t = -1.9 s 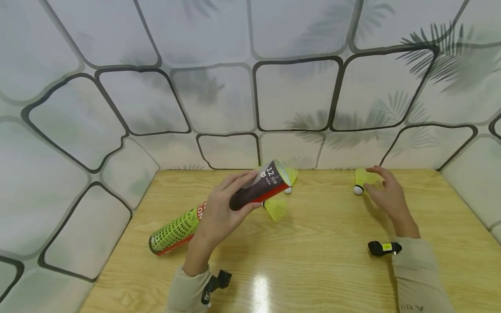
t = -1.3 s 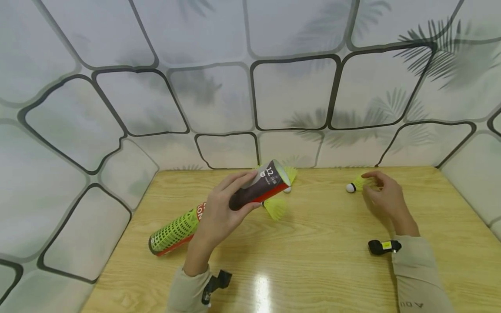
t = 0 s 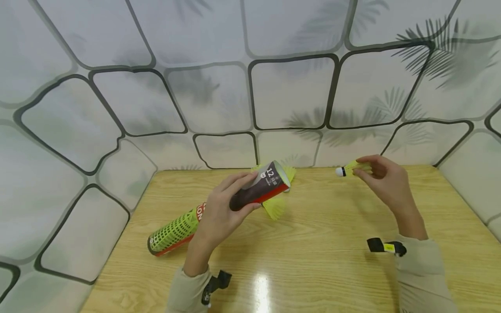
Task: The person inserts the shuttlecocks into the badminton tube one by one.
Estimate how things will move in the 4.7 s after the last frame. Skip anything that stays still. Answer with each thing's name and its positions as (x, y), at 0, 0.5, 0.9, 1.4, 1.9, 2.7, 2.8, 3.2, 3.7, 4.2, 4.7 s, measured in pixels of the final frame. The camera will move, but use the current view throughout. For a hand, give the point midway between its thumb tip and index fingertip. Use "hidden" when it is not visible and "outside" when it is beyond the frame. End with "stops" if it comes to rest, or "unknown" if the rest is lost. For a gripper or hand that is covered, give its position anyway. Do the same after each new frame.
yellow shuttlecock: (351, 169) (333, 166) (325, 166) (312, 167) (303, 170) (293, 174) (293, 173) (290, 175) (290, 177) hidden hidden
right hand: (354, 167) (341, 167) (336, 167) (324, 170) (314, 173) (301, 180) (300, 181) (294, 183) stops

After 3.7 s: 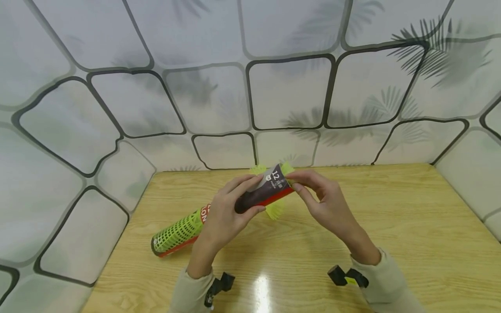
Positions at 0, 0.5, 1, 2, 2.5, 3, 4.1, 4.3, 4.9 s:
green and black badminton tube: (222, 212) (222, 212) (220, 213) (195, 213) (189, 215) (191, 214) (202, 213) (205, 213) (215, 213)
yellow shuttlecock: (274, 210) (274, 210) (274, 210) (274, 210) (267, 205) (271, 205) (300, 180) (306, 177) (314, 170)
right hand: (290, 183) (289, 183) (289, 183) (279, 199) (268, 207) (271, 207) (304, 182) (310, 178) (323, 170)

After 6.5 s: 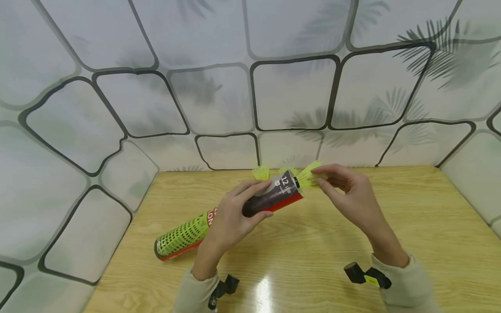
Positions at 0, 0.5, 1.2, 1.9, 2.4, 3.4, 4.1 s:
green and black badminton tube: (228, 216) (228, 216) (230, 216) (230, 216) (230, 215) (221, 213) (198, 214)
left hand: (273, 198) (274, 199) (275, 199) (275, 200) (274, 199) (264, 196) (241, 187)
right hand: (315, 178) (305, 183) (299, 186) (300, 187) (300, 189) (312, 175) (299, 170)

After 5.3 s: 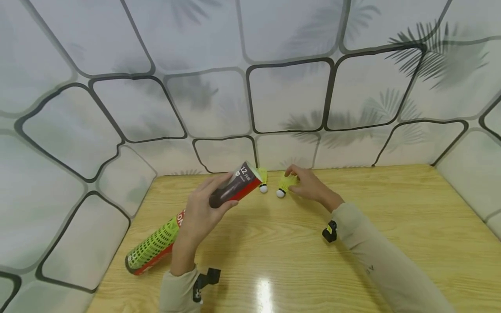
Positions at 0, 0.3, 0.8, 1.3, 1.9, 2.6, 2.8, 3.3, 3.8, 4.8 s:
green and black badminton tube: (195, 217) (194, 218) (196, 219) (199, 218) (205, 216) (214, 215) (218, 216) (226, 217) stops
yellow shuttlecock: (286, 184) (289, 186) (293, 179) (299, 172) (307, 169) (306, 168) (310, 169) (310, 172) (299, 175) (294, 176)
left hand: (236, 188) (235, 189) (238, 190) (241, 190) (245, 191) (254, 195) (259, 197) (267, 200) stops
right hand: (286, 182) (288, 185) (295, 178) (303, 171) (318, 169) (321, 170) (322, 170) (316, 176) (305, 181) (292, 186)

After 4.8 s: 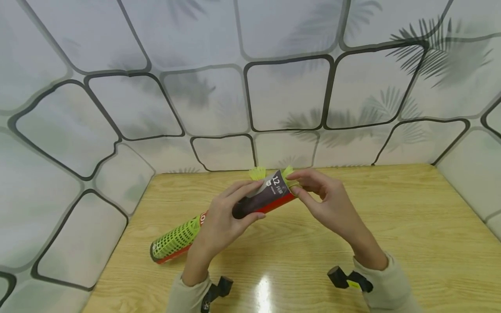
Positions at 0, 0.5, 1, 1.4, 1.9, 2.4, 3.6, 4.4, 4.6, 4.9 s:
green and black badminton tube: (222, 217) (221, 216) (221, 217) (220, 216) (219, 215) (208, 214) (178, 217) (182, 217) stops
yellow shuttlecock: (258, 174) (258, 174) (258, 174) (258, 174) (258, 174) (258, 174) (258, 174) (255, 180) (256, 184) (261, 187)
left hand: (264, 199) (264, 200) (264, 199) (263, 199) (261, 198) (247, 193) (216, 182) (220, 183) stops
right hand: (290, 186) (288, 186) (289, 186) (288, 188) (287, 190) (290, 183) (266, 179) (260, 181) (263, 182) (267, 184)

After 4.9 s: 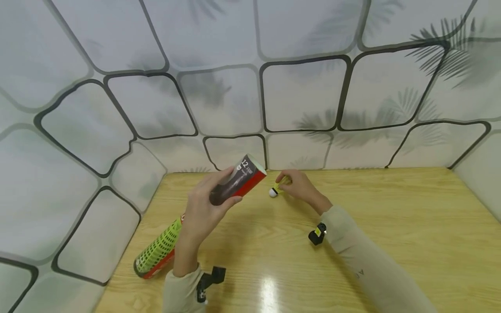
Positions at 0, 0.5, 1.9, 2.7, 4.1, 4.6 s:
green and black badminton tube: (200, 217) (207, 218) (226, 220) (236, 220) (241, 220) (241, 220)
yellow shuttlecock: (279, 187) (294, 189) (345, 178) (340, 177) (323, 184) (320, 183)
left hand: (238, 184) (248, 187) (269, 196) (280, 201) (284, 202) (285, 203)
right hand: (279, 185) (294, 184) (340, 176) (338, 178) (314, 190) (311, 191)

